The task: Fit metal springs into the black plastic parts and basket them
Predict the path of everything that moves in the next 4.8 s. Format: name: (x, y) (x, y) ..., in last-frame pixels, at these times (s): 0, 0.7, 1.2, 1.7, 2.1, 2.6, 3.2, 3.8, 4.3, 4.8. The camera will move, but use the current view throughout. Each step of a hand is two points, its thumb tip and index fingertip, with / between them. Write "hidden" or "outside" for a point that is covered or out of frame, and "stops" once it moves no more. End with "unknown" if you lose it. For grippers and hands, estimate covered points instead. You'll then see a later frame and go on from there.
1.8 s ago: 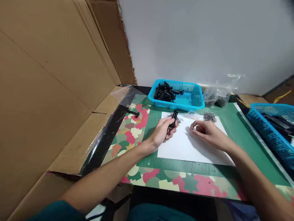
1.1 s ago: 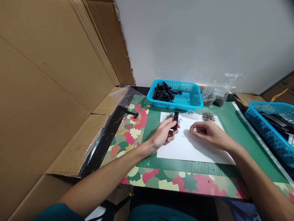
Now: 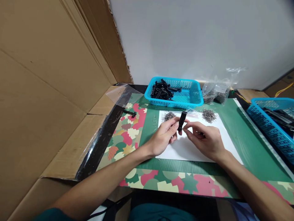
black plastic part: (182, 121) (183, 122) (182, 121) (183, 121) (183, 122) (185, 123) (183, 122) (184, 122) (184, 128) (188, 129)
left hand: (182, 123)/(189, 121) (183, 123)/(190, 122) (182, 123)/(188, 122) (183, 124)/(188, 122) (182, 124)/(189, 123) (184, 127)/(189, 126) (183, 125)/(189, 123) (183, 124)/(184, 131) (180, 120)/(183, 132) (182, 133)/(181, 128)
right hand: (187, 130)/(185, 130) (187, 130)/(185, 131) (187, 131)/(184, 133) (188, 130)/(186, 135) (187, 132)/(187, 136) (188, 131)/(187, 136) (188, 132)/(186, 135) (185, 132)/(181, 131) (190, 130)/(186, 131) (190, 131)/(190, 133)

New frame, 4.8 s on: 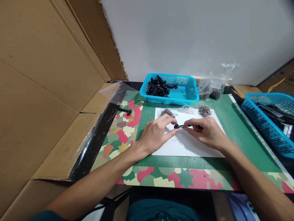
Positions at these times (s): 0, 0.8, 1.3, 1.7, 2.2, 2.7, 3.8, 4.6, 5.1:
black plastic part: (183, 126) (186, 132) stops
left hand: (178, 130)/(177, 125) (180, 135)/(180, 130) (178, 134)/(180, 130) (178, 133)/(180, 130) (178, 133)/(180, 129) (179, 134)/(181, 130) (179, 135)/(180, 133) stops
right hand: (185, 128)/(185, 130) (184, 117)/(188, 121) (192, 125)/(188, 128) (188, 129)/(184, 133) (188, 129)/(185, 134) (188, 130)/(185, 134) (181, 121)/(182, 125) (182, 123)/(184, 128) (185, 122)/(186, 126)

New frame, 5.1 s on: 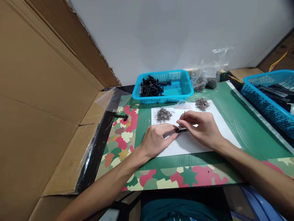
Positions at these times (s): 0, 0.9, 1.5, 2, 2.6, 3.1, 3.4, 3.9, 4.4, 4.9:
black plastic part: (182, 130) (288, 79) (274, 81) hidden hidden hidden hidden hidden hidden hidden
black plastic part: hidden hidden hidden hidden hidden hidden (155, 84) (168, 123) (147, 102) (154, 104)
left hand: (177, 134)/(178, 133) (167, 122)/(173, 115) (167, 129)/(177, 128) (166, 130)/(175, 129) (160, 127)/(167, 126) (158, 130)/(164, 128) (154, 127)/(160, 122) (162, 121)/(168, 120) (152, 110)/(157, 110) (156, 113)/(163, 113)
right hand: (180, 121)/(182, 124) (292, 73)/(287, 78) (267, 81)/(276, 79) (263, 93)/(267, 82) (197, 82)/(196, 85) unknown

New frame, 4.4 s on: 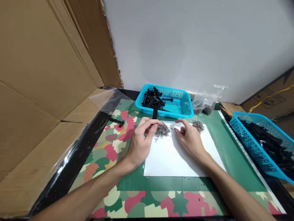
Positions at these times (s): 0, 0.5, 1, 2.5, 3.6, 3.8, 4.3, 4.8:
black plastic part: (155, 115) (161, 118) (159, 118) (160, 120) (160, 121) (160, 121) (160, 121) (166, 127)
left hand: (158, 124)/(162, 124) (162, 128)/(167, 129) (161, 128)/(166, 127) (161, 129)/(166, 129) (162, 129)/(166, 130) (162, 130)/(166, 130) (162, 130)/(167, 131) (170, 136)/(171, 137)
right hand: (177, 130)/(175, 125) (174, 130)/(174, 132) (174, 135)/(169, 133) (172, 134)/(170, 135) (172, 135)/(169, 136) (173, 135)/(171, 136) (173, 132)/(173, 133) (171, 136)/(171, 136)

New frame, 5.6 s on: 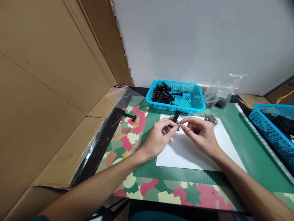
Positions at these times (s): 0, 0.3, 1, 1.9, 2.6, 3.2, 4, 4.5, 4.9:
black plastic part: (175, 118) (177, 120) (175, 116) (181, 118) (183, 120) (182, 125) (182, 127) (180, 129) (181, 130)
left hand: (178, 127)/(180, 130) (178, 126)/(178, 133) (178, 125)/(177, 130) (182, 129)/(177, 112) (181, 128)/(180, 122) (176, 120)/(178, 129) (178, 131)/(176, 127) (177, 136)/(175, 134) (178, 136)/(175, 135)
right hand: (182, 126)/(179, 127) (181, 128)/(180, 129) (180, 127)/(178, 129) (185, 129)/(182, 130) (186, 130)/(182, 133) (186, 127)/(183, 127) (187, 131)/(186, 126) (186, 135)/(180, 133) (186, 136)/(178, 134)

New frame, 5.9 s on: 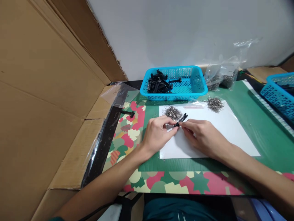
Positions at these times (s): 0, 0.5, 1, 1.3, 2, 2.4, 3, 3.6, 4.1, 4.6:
black plastic part: (181, 120) (179, 119) (181, 120) (180, 120) (180, 120) (183, 121) (189, 128) (188, 129) (187, 129) (185, 130)
left hand: (177, 127)/(176, 126) (175, 126)/(175, 126) (176, 127)/(175, 126) (175, 127)/(176, 126) (175, 128)/(175, 128) (177, 128)/(177, 126) (181, 132)/(183, 129) (181, 132)/(183, 131) (181, 132)/(183, 132) (181, 133)/(182, 134)
right hand: (184, 128)/(179, 132) (187, 126)/(180, 127) (186, 127)/(179, 129) (186, 127)/(180, 131) (186, 127)/(179, 130) (191, 113)/(188, 115) (188, 109)/(190, 114) (183, 111)/(187, 117) (185, 112)/(188, 117) (185, 116)/(188, 120)

